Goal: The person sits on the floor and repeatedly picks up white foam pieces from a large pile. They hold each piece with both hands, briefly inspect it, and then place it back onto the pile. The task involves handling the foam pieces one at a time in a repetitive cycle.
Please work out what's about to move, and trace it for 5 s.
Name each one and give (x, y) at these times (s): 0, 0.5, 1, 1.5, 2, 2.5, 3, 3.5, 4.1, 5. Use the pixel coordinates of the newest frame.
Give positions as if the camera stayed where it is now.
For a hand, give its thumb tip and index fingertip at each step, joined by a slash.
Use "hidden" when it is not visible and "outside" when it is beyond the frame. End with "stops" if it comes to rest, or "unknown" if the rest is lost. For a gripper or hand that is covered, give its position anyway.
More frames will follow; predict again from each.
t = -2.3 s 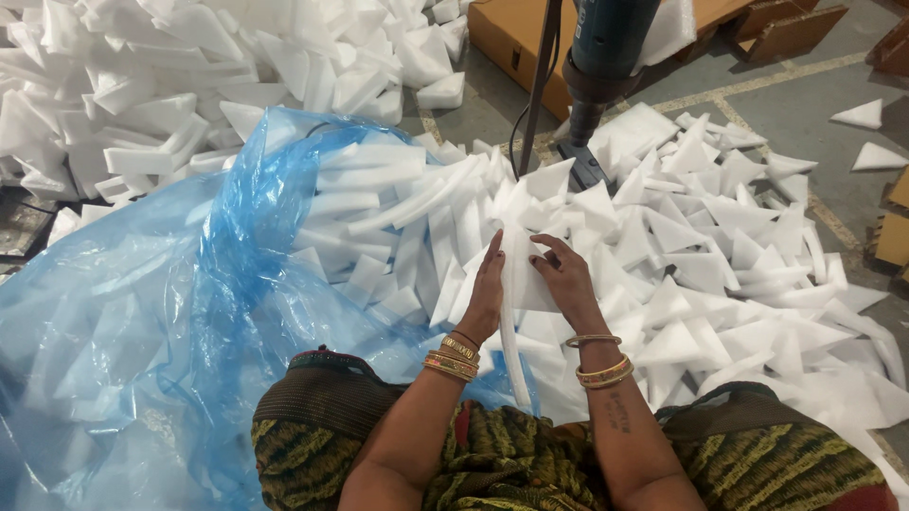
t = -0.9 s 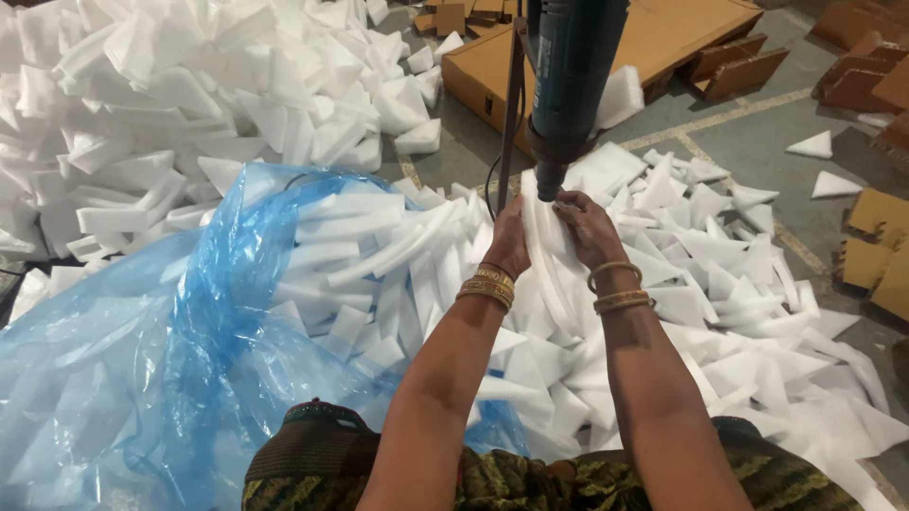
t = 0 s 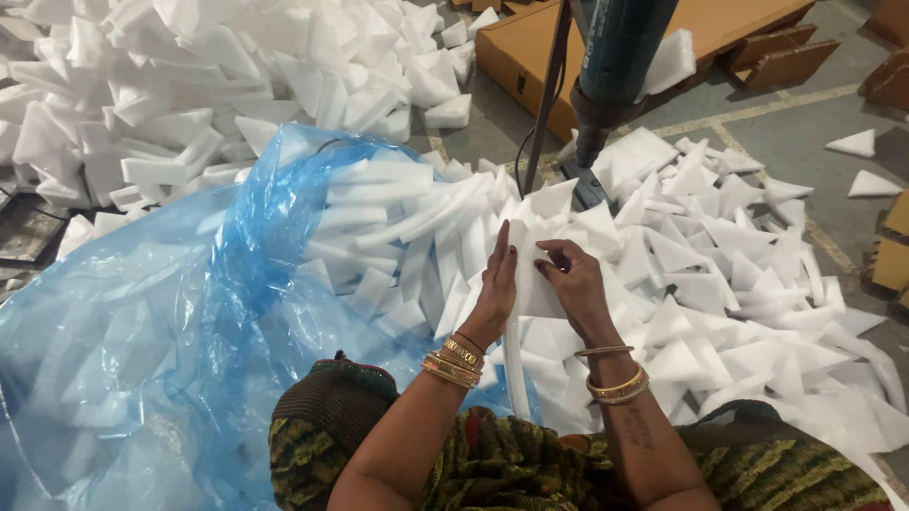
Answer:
white foam strip with attached triangle: (523, 284) (499, 311) (482, 293) (474, 290) (473, 301) (505, 308) (502, 312) (517, 318) (523, 317) (556, 280)
white foam triangle: hidden hidden hidden (544, 268) (555, 274) (542, 262) (533, 258) (531, 271) (535, 266) (562, 229)
left hand: (513, 251)/(507, 222) (454, 234)/(462, 213) (455, 242)/(456, 232) (451, 243)/(440, 227) (457, 251)/(438, 238) (495, 260)/(479, 234) (488, 257)/(480, 231) (505, 266)/(507, 235) (511, 260)/(513, 235) (538, 222)/(541, 202)
right hand: (537, 265)/(538, 249) (506, 293)/(505, 268) (517, 292)/(515, 277) (516, 320)/(519, 302) (569, 269)/(594, 245) (558, 257)/(574, 239) (545, 261)/(546, 238) (549, 272)/(544, 251) (551, 268)/(547, 249) (585, 222)/(576, 203)

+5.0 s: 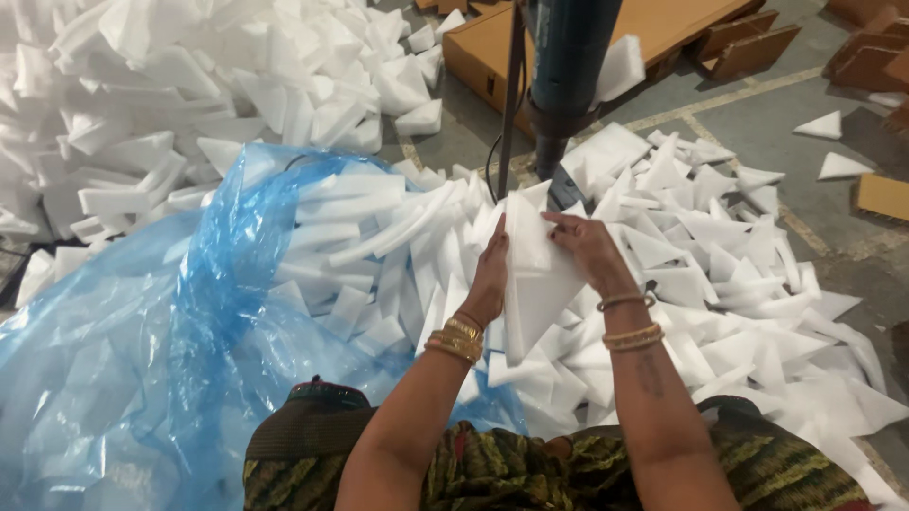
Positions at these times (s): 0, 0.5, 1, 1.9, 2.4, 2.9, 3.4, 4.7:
white foam strip with attached triangle: (528, 295) (504, 333) (501, 346) (497, 298) (502, 330) (505, 331) (514, 276) (479, 331)
white foam triangle: (533, 241) (507, 279) (508, 288) (528, 249) (520, 278) (520, 289) (535, 238) hidden
left hand: (505, 238)/(509, 216) (490, 287)/(468, 253) (469, 293)/(471, 262) (446, 286)/(457, 273) (496, 316)/(479, 267) (498, 317)/(490, 272) (508, 254)/(508, 218) (480, 317)/(486, 268)
right hand: (553, 235)/(542, 215) (516, 275)/(508, 253) (537, 261)/(524, 244) (570, 247)/(570, 228) (531, 265)/(523, 249) (524, 274)/(510, 266) (542, 222)/(525, 213) (530, 272)/(498, 241)

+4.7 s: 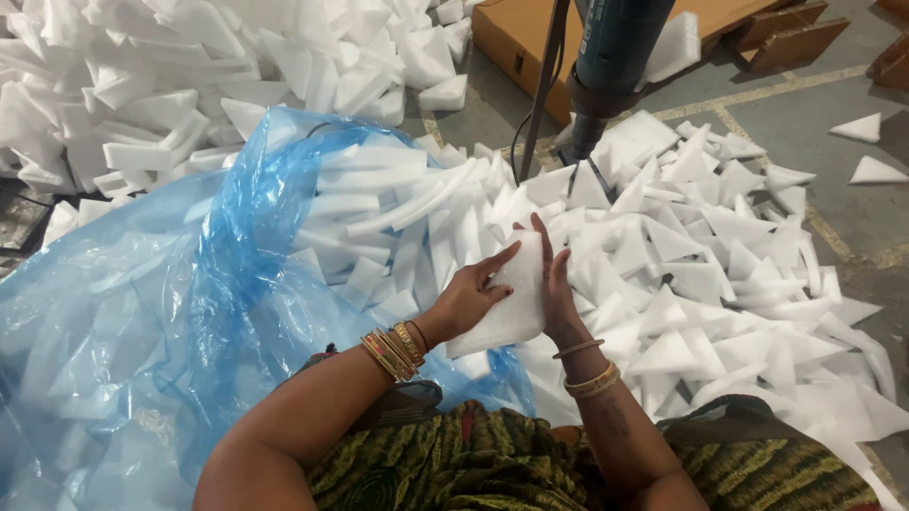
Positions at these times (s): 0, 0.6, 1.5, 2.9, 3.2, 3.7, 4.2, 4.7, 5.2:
white foam strip with attached triangle: (508, 302) (507, 314) (470, 276) (520, 279) (543, 231) (541, 205) (521, 267) (491, 292) (492, 299)
left hand: (511, 289)/(520, 241) (509, 301)/(524, 252) (455, 228)/(456, 214) (519, 271)/(519, 224) (542, 222)/(547, 179) (540, 195)/(540, 156) (520, 263)/(530, 212) (502, 301)/(509, 233) (497, 312)/(511, 240)
right hand: (566, 247)/(534, 216) (597, 240)/(552, 207) (490, 298)/(489, 257) (586, 239)/(542, 221) (625, 198)/(568, 179) (618, 170)/(563, 155) (561, 259)/(550, 215) (533, 286)/(524, 231) (556, 276)/(527, 224)

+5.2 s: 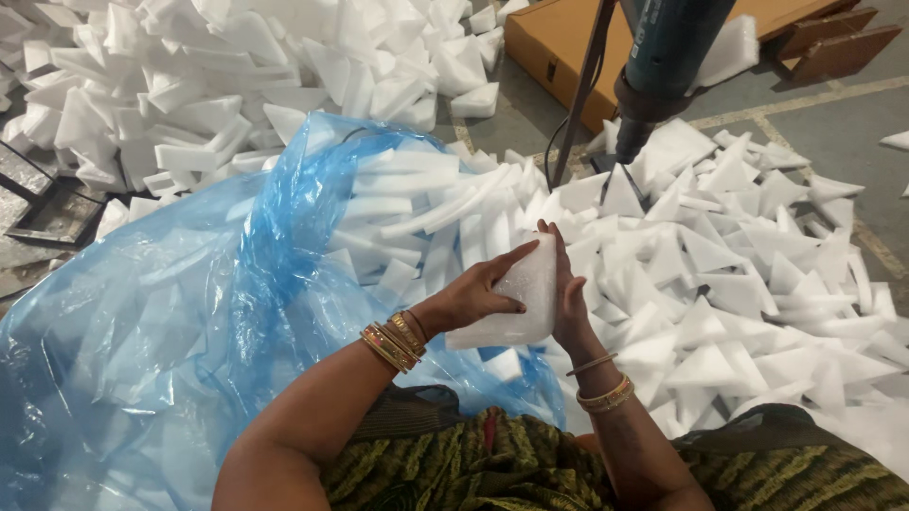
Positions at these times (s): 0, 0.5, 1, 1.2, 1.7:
white foam strip with attached triangle: (516, 298) (511, 299) (505, 301) (503, 302) (493, 316)
left hand: (521, 311)/(535, 240) (515, 300)/(534, 237) (507, 299)/(529, 244) (504, 297)/(528, 247) (460, 320)/(472, 295)
right hand: (582, 276)/(552, 223) (553, 255)/(549, 228) (542, 272)/(538, 238) (543, 275)/(542, 250) (549, 272)/(543, 255)

